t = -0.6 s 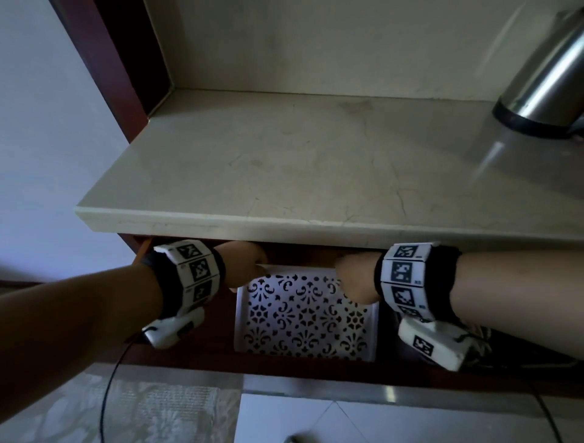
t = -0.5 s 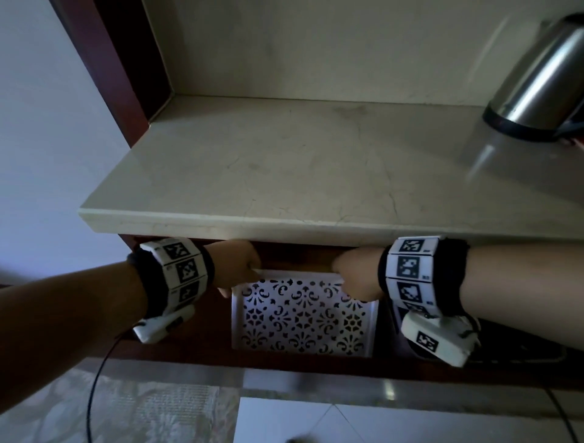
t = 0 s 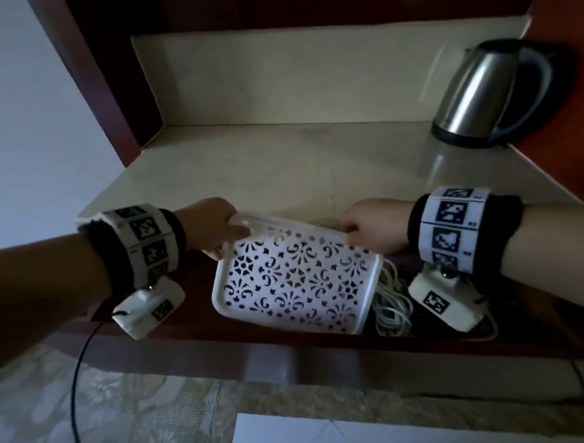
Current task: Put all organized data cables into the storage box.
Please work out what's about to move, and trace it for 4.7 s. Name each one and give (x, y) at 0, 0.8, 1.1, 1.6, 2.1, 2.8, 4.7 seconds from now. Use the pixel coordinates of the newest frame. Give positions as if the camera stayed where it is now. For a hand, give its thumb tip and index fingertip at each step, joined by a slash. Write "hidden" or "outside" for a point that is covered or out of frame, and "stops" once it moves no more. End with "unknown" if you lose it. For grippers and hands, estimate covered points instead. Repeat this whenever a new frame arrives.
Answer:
white perforated storage box lid: (297, 277) (451, 311) (446, 294) (450, 295) (457, 293) (456, 287) (447, 284)
left hand: (247, 230)/(233, 243) (339, 261)/(339, 272) (343, 275)/(344, 274) (361, 300)/(335, 303) (402, 329)/(408, 272) (403, 338)/(421, 277) (375, 338)/(396, 269)
right hand: (343, 235)/(353, 246) (478, 282)/(485, 294) (468, 274)/(471, 282) (459, 281)/(470, 284) (459, 293)/(468, 295) (477, 336)/(429, 261) (469, 324)/(439, 253)

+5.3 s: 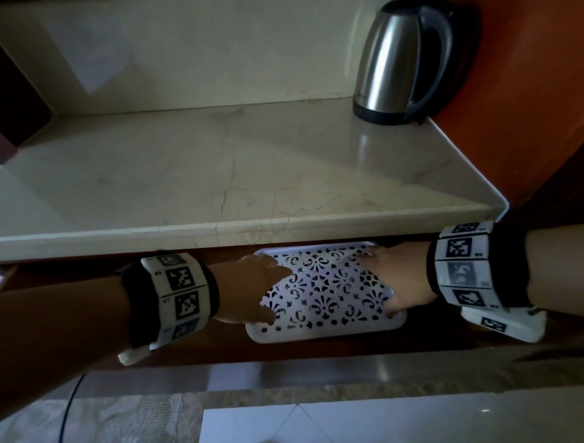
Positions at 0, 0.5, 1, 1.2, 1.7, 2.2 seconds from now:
white perforated storage box lid: (325, 291) (285, 289) (285, 289) (285, 289) hidden hidden
dark red wooden drawer: (260, 364) (260, 364) (260, 364) (239, 330) (239, 287) (246, 277)
left hand: (275, 317)/(290, 274) (265, 360)/(307, 299) (265, 337)/(280, 234) (271, 315)/(270, 206) (268, 258)/(262, 182) (257, 261)/(257, 199)

